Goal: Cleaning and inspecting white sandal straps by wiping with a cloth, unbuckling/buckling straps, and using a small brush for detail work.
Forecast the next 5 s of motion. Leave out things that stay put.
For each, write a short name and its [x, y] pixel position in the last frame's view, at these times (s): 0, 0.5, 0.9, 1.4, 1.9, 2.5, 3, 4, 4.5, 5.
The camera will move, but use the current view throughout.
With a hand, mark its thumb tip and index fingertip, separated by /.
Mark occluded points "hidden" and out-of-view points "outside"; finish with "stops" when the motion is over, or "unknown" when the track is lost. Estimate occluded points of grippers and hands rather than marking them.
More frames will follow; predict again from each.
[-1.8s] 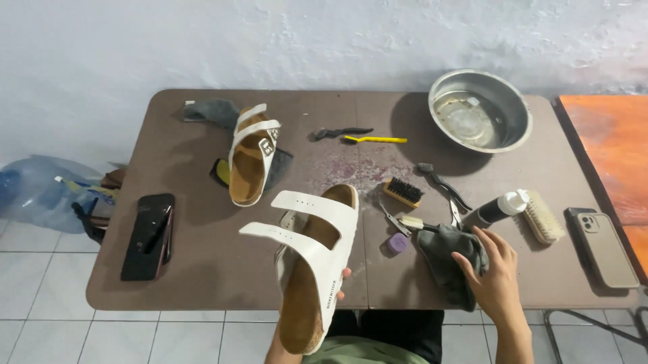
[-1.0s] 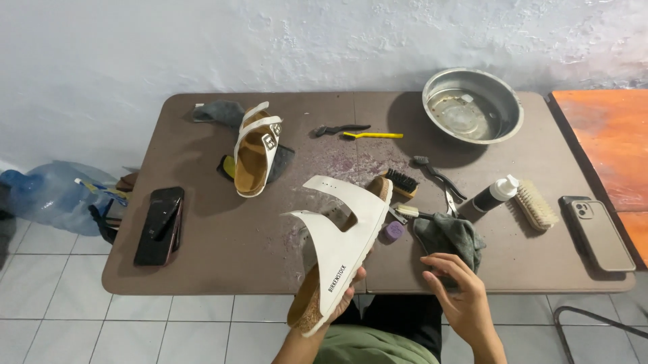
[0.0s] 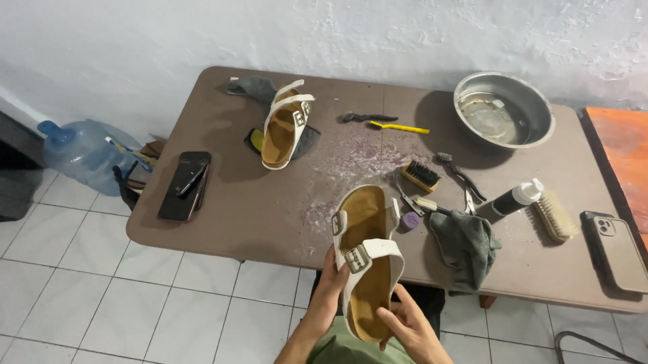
white two-strap sandal: [368, 261] [297, 206] [242, 140] [371, 218] [380, 224] [374, 228] [392, 205] [338, 195] [343, 148] [341, 121]
small metal scraping tool: [410, 202] [410, 202] [410, 202] hidden hidden hidden hidden [407, 204] [411, 189] [375, 180]
left hand: [347, 262]/[348, 235] [292, 224]/[274, 202] [244, 162]/[226, 149] [367, 223]/[389, 243] [381, 230]/[407, 249] [384, 254]/[392, 276] [378, 226]/[377, 214] [317, 210]/[335, 202] [324, 155]/[342, 150] [327, 130]/[338, 124]
right hand: [377, 304]/[372, 284] [379, 267]/[367, 260] [399, 254]/[391, 255] [417, 208]/[409, 184] [428, 211]/[425, 196] [426, 227]/[455, 197] [416, 230]/[412, 207] [413, 201]/[417, 192] [408, 180]/[407, 170] [367, 168]/[362, 168]

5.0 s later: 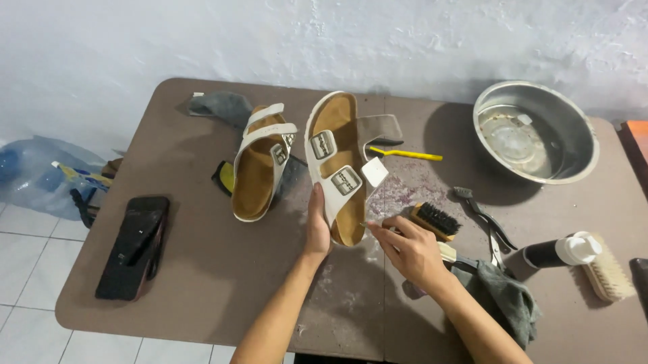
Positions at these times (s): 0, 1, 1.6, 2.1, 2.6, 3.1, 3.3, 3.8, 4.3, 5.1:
small metal scraping tool: [383, 229] [367, 246] [367, 250] [372, 241] [372, 243] [366, 241] [365, 240] [366, 239] [372, 233] [370, 233]
left hand: [321, 183]/[335, 167] [321, 199]/[331, 173] [319, 210]/[326, 181] [320, 214]/[327, 188] [323, 213]/[326, 182] [326, 206]/[329, 177] [328, 205]/[331, 175] [328, 202]/[328, 174] [331, 202]/[336, 177] [325, 199]/[332, 172]
right hand: [376, 232]/[369, 231] [366, 248]/[364, 248] [363, 255]/[359, 251] [373, 245]/[369, 241] [376, 246]/[372, 244] [367, 245]/[366, 244] [367, 245]/[369, 246] [367, 244]/[369, 245] [373, 238]/[370, 238] [370, 239]/[369, 238]

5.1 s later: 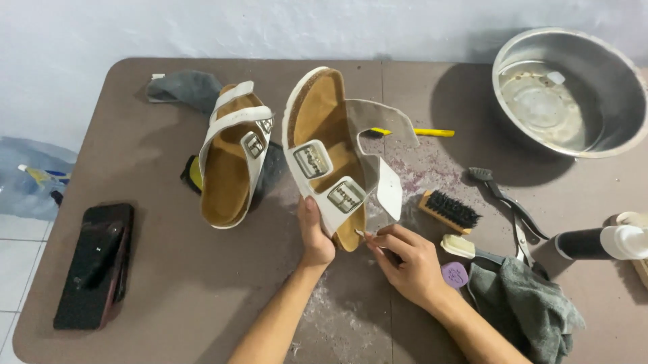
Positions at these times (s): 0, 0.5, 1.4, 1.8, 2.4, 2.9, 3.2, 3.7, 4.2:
white two-strap sandal: [328, 158] [335, 161] [323, 158] [319, 156] [318, 160] [309, 162] [305, 163] stops
small metal scraping tool: [370, 238] [373, 240] [369, 241] [370, 242] [372, 247] [372, 254] [374, 255] [373, 252] [382, 245]
left hand: [310, 202]/[318, 165] [316, 205]/[327, 168] [305, 200]/[316, 161] [305, 201]/[312, 162] [303, 206]/[309, 163] [305, 217]/[297, 170] [304, 221]/[294, 171] [305, 216]/[284, 175] [305, 216]/[302, 173]
right hand: [369, 245]/[369, 244] [369, 247]/[367, 247] [370, 247]/[367, 248] [366, 248]/[365, 248] [366, 249]/[361, 245] [365, 258]/[360, 250] [363, 260]/[358, 250] [364, 256]/[362, 247] [374, 249]/[370, 240]

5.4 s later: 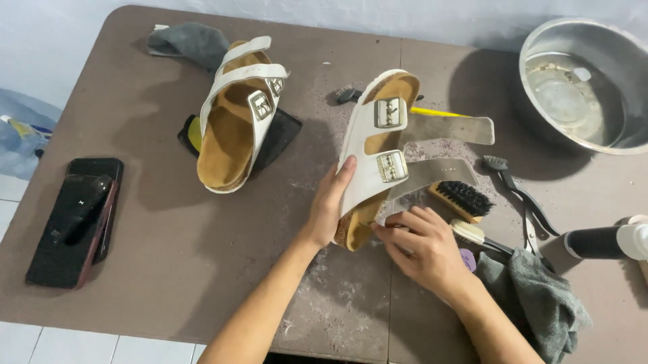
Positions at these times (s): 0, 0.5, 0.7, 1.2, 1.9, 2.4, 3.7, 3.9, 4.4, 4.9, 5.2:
white two-strap sandal: [377, 160] [369, 158] [361, 157] [381, 167] [381, 167] [360, 155] [376, 166] [377, 167] [375, 164] [376, 165] [373, 156]
small metal scraping tool: [386, 227] [393, 219] [401, 221] [405, 225] [410, 212] [415, 218] [377, 235] [391, 217] [378, 231] [389, 222] [418, 216]
left hand: [361, 156]/[380, 150] [360, 149]/[376, 142] [355, 144]/[374, 137] [381, 162]/[391, 161] [373, 163]/[387, 155] [338, 148]/[363, 135] [354, 149]/[382, 163] [355, 143]/[385, 162] [350, 137]/[382, 160] [353, 142]/[387, 158] [360, 148]/[386, 147]
right hand: [382, 232]/[380, 237] [391, 220]/[386, 223] [382, 228]/[384, 212] [399, 218]/[401, 220] [405, 218]/[413, 225] [394, 212]/[394, 210] [376, 237]/[381, 243] [390, 222]/[394, 227] [377, 233]/[382, 237] [385, 226]/[388, 230] [391, 220]/[390, 217]

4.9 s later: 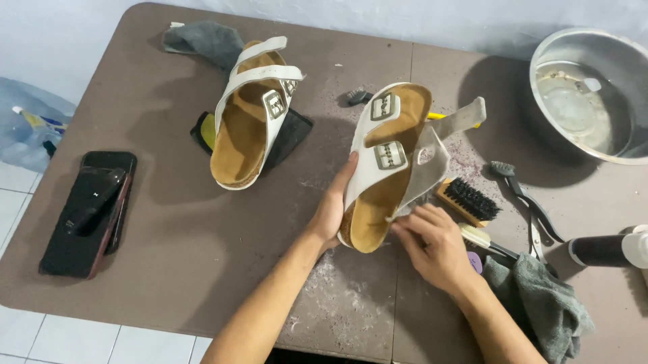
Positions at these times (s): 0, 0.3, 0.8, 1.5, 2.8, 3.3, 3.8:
white two-strap sandal: [387, 166] [384, 157] [388, 159] [381, 158] [354, 134] stops
small metal scraping tool: [396, 222] [425, 218] [424, 224] [394, 218] [385, 217] [371, 236] [377, 229]
left hand: [365, 142]/[397, 159] [374, 149]/[397, 149] [369, 155]/[399, 152] [366, 150]/[392, 147] [326, 161]/[351, 139] [326, 177]/[339, 140] [330, 182]/[335, 138]
right hand: [392, 226]/[395, 230] [398, 220]/[397, 218] [403, 217]/[400, 222] [393, 223]/[399, 236] [387, 223]/[403, 241] [375, 243]/[395, 259] [378, 234]/[389, 245]

